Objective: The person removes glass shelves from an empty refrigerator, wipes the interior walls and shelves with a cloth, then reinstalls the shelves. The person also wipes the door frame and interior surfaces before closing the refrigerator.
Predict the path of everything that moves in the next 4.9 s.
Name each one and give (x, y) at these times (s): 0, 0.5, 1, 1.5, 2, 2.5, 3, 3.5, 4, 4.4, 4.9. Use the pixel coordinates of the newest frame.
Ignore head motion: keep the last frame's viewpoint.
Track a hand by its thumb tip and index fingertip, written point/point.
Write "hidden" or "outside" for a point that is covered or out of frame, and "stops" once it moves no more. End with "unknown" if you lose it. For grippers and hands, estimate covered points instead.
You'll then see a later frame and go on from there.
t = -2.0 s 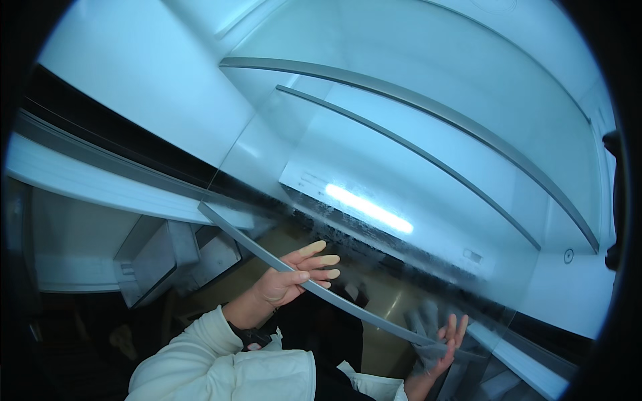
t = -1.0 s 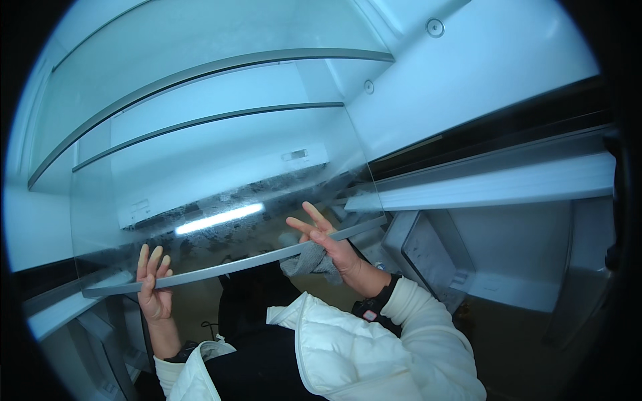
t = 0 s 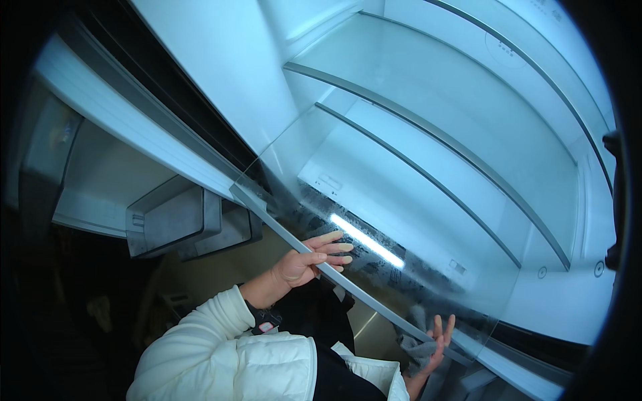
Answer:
glass shelf with gray trim: (381, 231) (376, 229) (380, 230) (384, 220) (381, 206) (393, 205) (409, 206) (415, 198) (422, 191) (407, 187) (403, 186)
gray cloth: (419, 341) (397, 326) (403, 320) (406, 320) (409, 326) (404, 330) (411, 325) (383, 340) (477, 316) (474, 241) (519, 237)
left hand: (323, 255)/(339, 232) (297, 246)/(312, 221) (296, 243)/(308, 217) (294, 242)/(305, 214) (302, 245)/(317, 222) (321, 241)/(336, 224) (339, 223)/(356, 206) (340, 212)/(354, 197) (335, 217)/(352, 209) (326, 219)/(340, 216) (324, 222)/(338, 220)
right hand: (443, 338)/(452, 317) (416, 329)/(424, 308) (420, 329)/(430, 306) (426, 322)/(435, 298) (431, 317)/(441, 300) (444, 322)/(447, 307) (447, 322)/(446, 305) (409, 318)/(402, 313) (508, 334)/(516, 324) (463, 232)/(482, 231) (513, 237)/(526, 235)

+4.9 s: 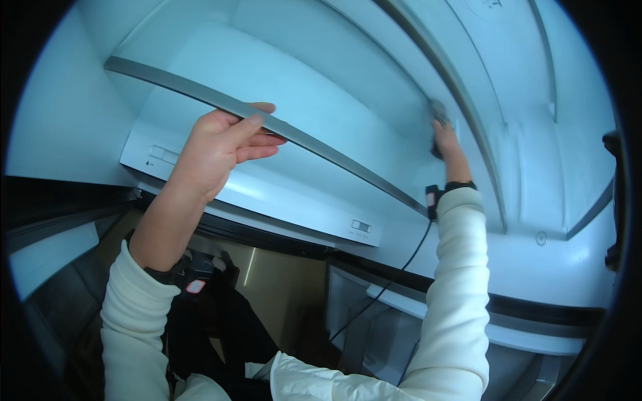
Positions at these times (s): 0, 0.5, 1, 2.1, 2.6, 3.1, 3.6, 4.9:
glass shelf with gray trim: (296, 85) (291, 85) (303, 107) stops
gray cloth: (438, 118) (398, 79) (213, 168) hidden (219, 37) (404, 147) (414, 224) (507, 225)
left hand: (258, 113)/(272, 110) (264, 115)/(277, 115) (222, 132)/(228, 128) (233, 136)/(238, 81) (218, 138)/(236, 79) (211, 131)/(229, 75) (213, 136)/(226, 77) (252, 30)/(281, 43)
right hand: (434, 118)/(442, 117) (401, 65)/(407, 61) (253, 178)/(224, 144) (411, 118)/(408, 105) (286, 13)/(272, 4) (439, 156)/(439, 143) (425, 235)/(427, 221) (499, 236)/(510, 225)

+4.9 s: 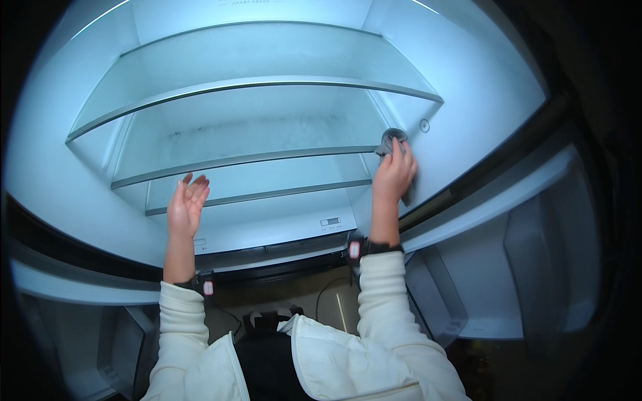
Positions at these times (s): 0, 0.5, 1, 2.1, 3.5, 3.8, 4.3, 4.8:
gray cloth: (392, 143) (286, 155) (329, 186) (330, 168) (360, 114) (363, 111) (365, 114) (351, 112)
left hand: (177, 182)/(192, 174) (174, 168)/(191, 161) (202, 148)/(216, 144) (200, 154)/(200, 139) (183, 79)/(188, 70) (185, 80)/(188, 72) (183, 79)/(187, 70) (171, 84)/(182, 70)
right hand: (392, 156)/(396, 140) (294, 164)/(289, 148) (359, 153)/(334, 155) (344, 140)/(335, 134) (379, 75)/(357, 70) (383, 75)/(359, 70) (384, 77)/(361, 71) (373, 72)/(354, 67)

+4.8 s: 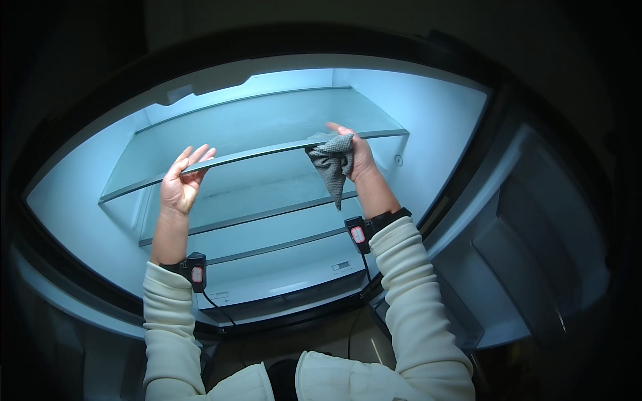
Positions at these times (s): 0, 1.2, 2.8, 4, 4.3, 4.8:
glass shelf with gray trim: (251, 125) (244, 135) (261, 125) (248, 166) (246, 173) (254, 173)
gray cloth: (332, 163) (348, 161) (368, 141) (348, 179) (349, 187) (340, 173)
left hand: (185, 159)/(191, 147) (192, 155)/(197, 149) (209, 134)/(214, 129) (179, 174)/(197, 170) (187, 186)/(192, 178) (185, 182)/(188, 170)
right hand: (341, 125)/(327, 124) (347, 130)/(326, 127) (366, 108)/(353, 116) (355, 142)/(336, 140) (356, 149)/(338, 148) (349, 141)/(335, 144)

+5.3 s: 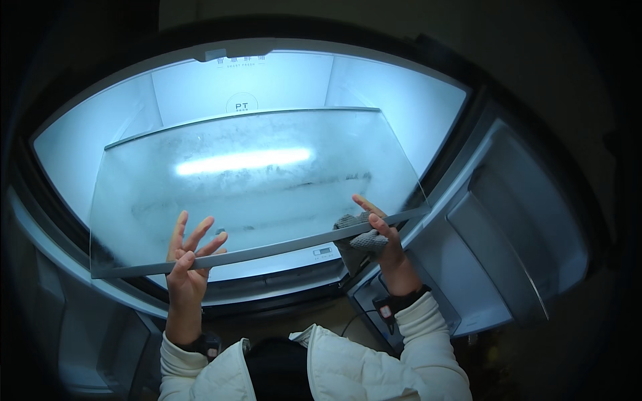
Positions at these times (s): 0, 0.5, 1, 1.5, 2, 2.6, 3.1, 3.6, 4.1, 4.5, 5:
glass shelf with gray trim: (253, 182) (261, 170) (241, 170) (227, 201) (226, 251) (234, 255) (228, 266) (234, 263) (218, 266) (209, 264) (196, 271)
gray cloth: (357, 239) (352, 242) (347, 255) (343, 275) (354, 233) (367, 173) (368, 75) (343, 138) (316, 62) (247, 85) (284, 38)
left hand: (192, 254)/(183, 213) (190, 257)/(177, 211) (199, 257)/(180, 207) (212, 292)/(184, 244) (227, 319)/(204, 282) (226, 323)/(210, 287) (224, 329)/(206, 299) (221, 327)/(209, 296) (224, 333)/(206, 301) (215, 335)/(202, 302) (220, 333)/(208, 304)
right hand: (374, 216)/(355, 198) (369, 217)/(351, 198) (358, 235)/(341, 219) (352, 261)/(333, 257) (357, 314)/(348, 323) (377, 165)/(370, 155) (347, 75)/(348, 76) (342, 119)/(341, 116) (312, 66)/(317, 59) (239, 82)/(242, 85) (266, 41)/(270, 39)

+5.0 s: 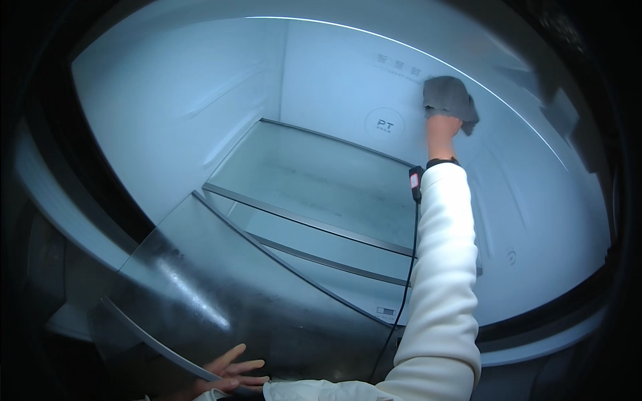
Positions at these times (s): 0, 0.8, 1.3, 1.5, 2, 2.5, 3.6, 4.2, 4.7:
glass shelf with gray trim: (246, 316) (234, 306) (222, 296) (228, 297) (225, 301) (222, 299) (227, 293) (228, 290) (236, 301)
gray cloth: (448, 100) (321, 96) (259, 72) (243, 78) (231, 61) (214, 60) (289, 93) (257, 88) (188, 154)
left hand: (237, 382)/(241, 347) (244, 378)/(248, 345) (244, 369)/(251, 341) (245, 370)/(252, 342) (241, 370)/(248, 341) (237, 372)/(249, 343) (231, 371)/(253, 343) (233, 371)/(252, 340) (234, 371)/(247, 343)
right hand: (429, 94)/(434, 93) (331, 98)/(332, 98) (261, 66)/(270, 57) (246, 78)/(253, 70) (222, 55)/(220, 51) (192, 61)/(196, 61) (273, 98)/(277, 94) (254, 72)/(254, 72) (201, 151)/(199, 151)

